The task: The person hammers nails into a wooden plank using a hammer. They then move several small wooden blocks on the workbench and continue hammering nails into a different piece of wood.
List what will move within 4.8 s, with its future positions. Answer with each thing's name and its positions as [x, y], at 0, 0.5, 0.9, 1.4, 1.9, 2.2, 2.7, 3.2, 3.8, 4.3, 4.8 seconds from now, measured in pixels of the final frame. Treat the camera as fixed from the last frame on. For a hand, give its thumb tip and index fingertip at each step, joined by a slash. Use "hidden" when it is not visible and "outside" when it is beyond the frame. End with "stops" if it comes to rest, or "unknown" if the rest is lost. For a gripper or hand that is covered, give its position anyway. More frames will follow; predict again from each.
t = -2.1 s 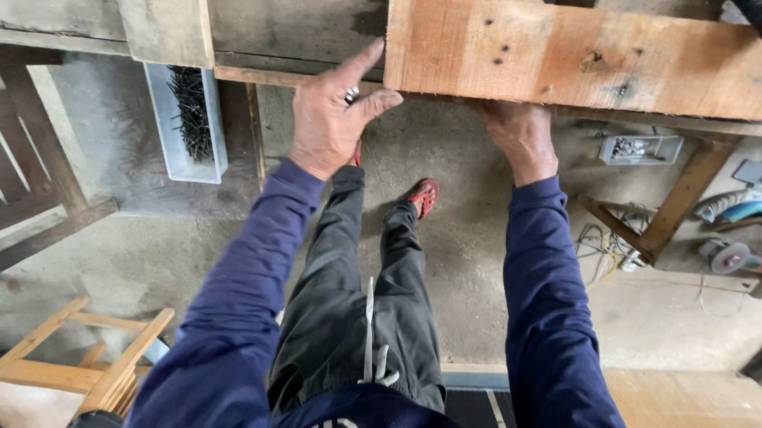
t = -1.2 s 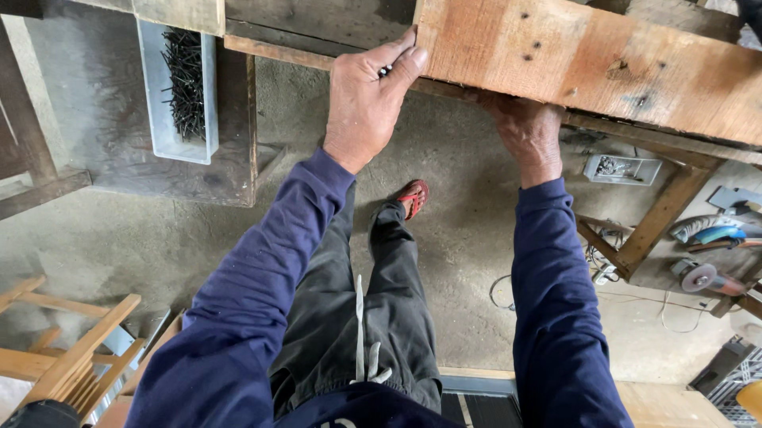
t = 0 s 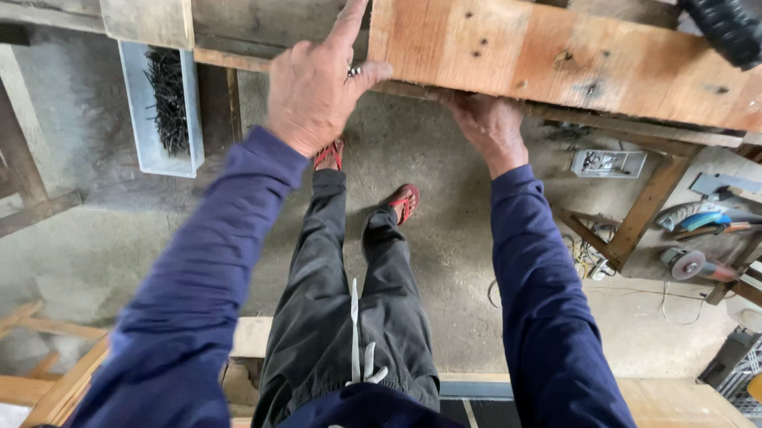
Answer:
orange wooden plank: [586, 59] [594, 56] [596, 54] [593, 63] [583, 68] [575, 53] [574, 54] [578, 62] [565, 62] stops
claw hammer with black grip: [720, 21] [720, 21] [720, 21] [720, 21] [720, 21] [720, 21] [720, 21] [720, 21] [720, 21] outside outside
bunch of dark nails: [354, 71] [350, 82] [348, 91] [345, 102] [332, 94] [324, 88] [324, 89] [324, 89] [329, 178] [335, 180] [374, 94]
single steel nail: hidden hidden hidden hidden hidden hidden hidden hidden hidden [359, 181] [400, 80]
left hand: [389, 69]/outside [377, 83]/[363, 13] unknown
right hand: [441, 86]/[457, 66] [437, 93]/[451, 72] [434, 93]/[455, 70] [437, 98]/[460, 67] [429, 96]/[450, 75] [433, 93]/[449, 67] [436, 98]/[451, 73] [433, 99]/[446, 75] [423, 110]/[473, 73] [388, 186]/[388, 176] outside

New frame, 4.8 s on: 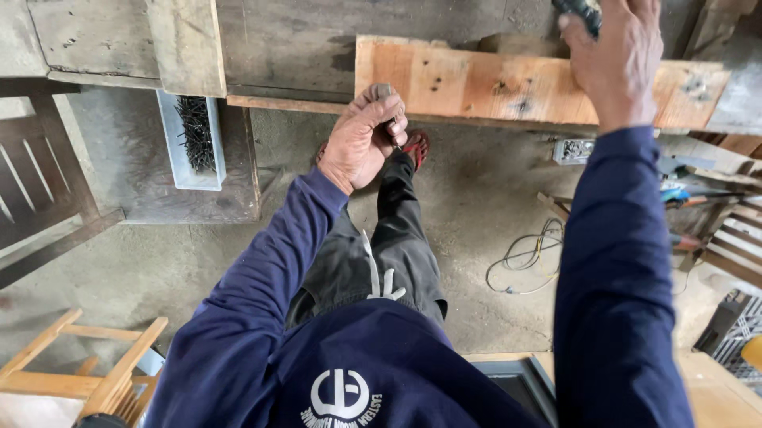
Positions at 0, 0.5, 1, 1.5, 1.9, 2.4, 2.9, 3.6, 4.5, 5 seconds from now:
claw hammer with black grip: [577, 10] outside [487, 188] [462, 174] [564, 242] [496, 195] [453, 188] [451, 188] [430, 181] [379, 84]
bunch of dark nails: [391, 133] [411, 61] [419, 68] [419, 75] [400, 62] [378, 25] hidden hidden [353, 103] [353, 99]
single steel nail: [410, 124] [426, 57] [438, 62] stops
left hand: [390, 103]/[384, 104] [439, 69]/[425, 60] [446, 70]/[441, 61] [442, 73]/[435, 66] [421, 50]/[422, 43] [397, 30]/[399, 44] [393, 81]/[372, 44] [373, 116]/[374, 47] [376, 92]/[367, 80] [368, 84]/[363, 74]
right hand: [571, 35]/[587, 11] [578, 7]/outside [458, 215]/[457, 214] [448, 200]/[445, 203] [475, 242]/[467, 220] [474, 222]/[459, 218] [444, 206]/[432, 215] [444, 206]/[433, 215] [427, 204]/[425, 213] [405, 102]/[438, 121]

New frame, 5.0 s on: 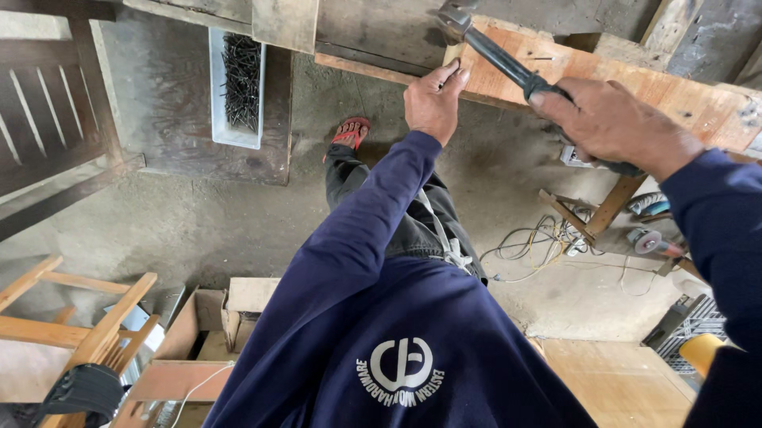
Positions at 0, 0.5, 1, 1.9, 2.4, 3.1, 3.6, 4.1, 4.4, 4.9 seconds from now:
claw hammer with black grip: [524, 77] [513, 80] [541, 115] [559, 173] [687, 228] [659, 229] [521, 149] [519, 157] [524, 158] [513, 156]
bunch of dark nails: [443, 83] [439, 88] [437, 60] [455, 5] [450, 0] [445, 6] [436, 11] [446, 56] [457, 63] [464, 50]
single steel nail: hidden hidden hidden hidden hidden hidden hidden hidden [463, 31] [473, 44]
left hand: [465, 71]/[457, 59] [465, 74]/[455, 61] [461, 70]/[451, 68] outside/[455, 3] outside/[443, 5] [452, 7]/[447, 3] [447, 6]/outside [442, 15]/[449, 21] [461, 39]/[468, 32] [486, 52]/[483, 52]
right hand: [533, 98]/[549, 121] [532, 101]/[554, 121] [542, 150]/[546, 161] [546, 203]/[530, 202] [646, 253]/[623, 224] [581, 186]/[567, 180] [513, 173]/[503, 180] [506, 180]/[494, 191] [503, 183]/[496, 192] [497, 180]/[489, 188]

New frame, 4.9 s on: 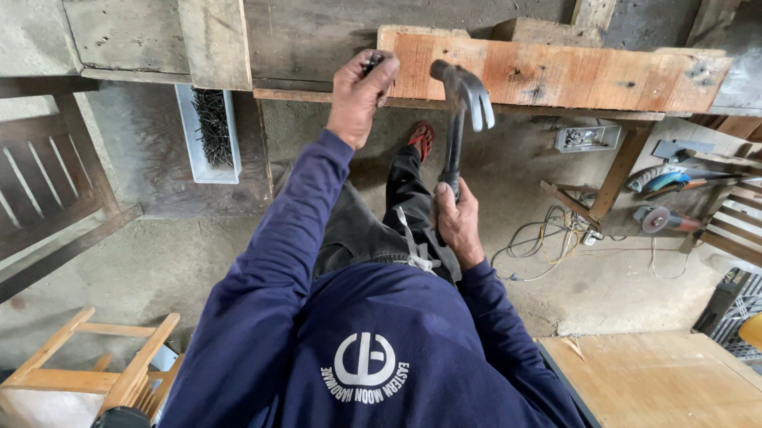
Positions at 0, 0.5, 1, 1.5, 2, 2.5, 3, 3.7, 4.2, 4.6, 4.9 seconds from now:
claw hammer with black grip: [452, 155] [452, 164] [532, 173] [465, 141] [445, 149] [444, 150] [649, 208] outside outside outside outside
bunch of dark nails: [373, 65] [394, 76] [346, 43] [346, 29] [343, 40] hidden hidden [665, 95] hidden hidden hidden
single steel nail: [379, 58] [407, 68] [399, 69] [399, 69] hidden hidden hidden hidden hidden hidden hidden
left hand: [393, 64]/[392, 64] [410, 74]/[408, 64] [353, 28]/[352, 38] [349, 28]/[352, 40] [349, 27]/[345, 35] [359, 19]/[360, 31] [461, 136]/[460, 135] [677, 90]/[675, 80] [676, 58]/[676, 45] [619, 78]/[606, 64] [646, 66]/[643, 55]
right hand: [440, 181]/[437, 189] [439, 190]/[441, 195] [467, 194]/[462, 187] [460, 177]/[459, 171] [452, 175]/[451, 180] [434, 196]/[433, 206] [621, 217]/[608, 223] outside outside unknown

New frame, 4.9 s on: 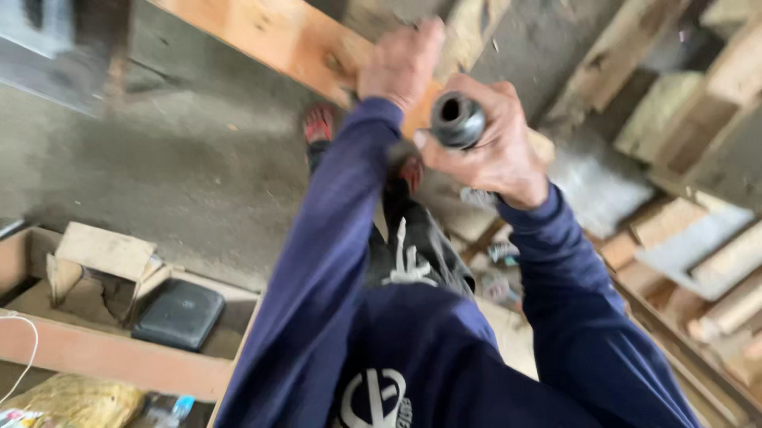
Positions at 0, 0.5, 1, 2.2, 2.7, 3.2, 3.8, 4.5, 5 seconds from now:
orange wooden plank: [355, 65] [355, 65] [355, 65] [355, 65] [355, 65] [355, 65] [355, 65] [381, 137] [387, 116]
claw hammer with black grip: [452, 125] [416, 187] [588, 250] [499, 199] [592, 121] [553, 146] [572, 161] stops
bunch of dark nails: hidden hidden hidden hidden hidden hidden hidden [234, 96] [252, 131]
left hand: [429, 51]/[430, 36] [427, 47]/[427, 36] [425, 65]/[426, 51] [450, 40]/[447, 55] [475, 51]/[457, 63] [315, 122]/[318, 130] [267, 80]/[233, 52] [262, 95]/[248, 68] [278, 119]/[271, 105]
right hand: [415, 133]/[436, 110] [428, 223]/[457, 231] outside [659, 277]/[600, 262] [621, 148]/[601, 159] [536, 188]/[559, 170] [405, 178]/[422, 171] [434, 186]/[426, 180] [396, 167]/[410, 165]

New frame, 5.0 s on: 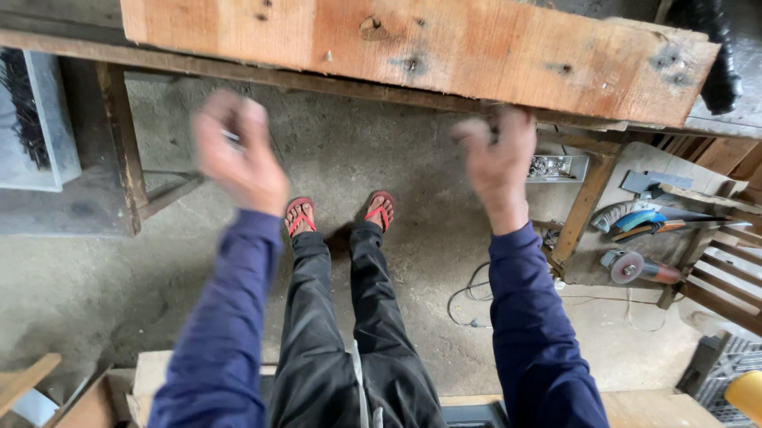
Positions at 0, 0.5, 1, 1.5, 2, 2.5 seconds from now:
orange wooden plank: [429, 40] [438, 41] [439, 59] [434, 71] [438, 60] [454, 55]
bunch of dark nails: [232, 138] hidden hidden hidden hidden [351, 136]
left hand: [263, 100]/[247, 88] [359, 92]/[373, 79] [364, 83]/[363, 77] [358, 76]/[352, 101] [355, 62]/[354, 92] [360, 123]/[352, 96]
right hand: [472, 114]/[490, 107] [462, 95]/[473, 34] [461, 102]/[466, 65] [456, 112]/[455, 76] [456, 107]/[437, 89] [462, 113]/[498, 92]

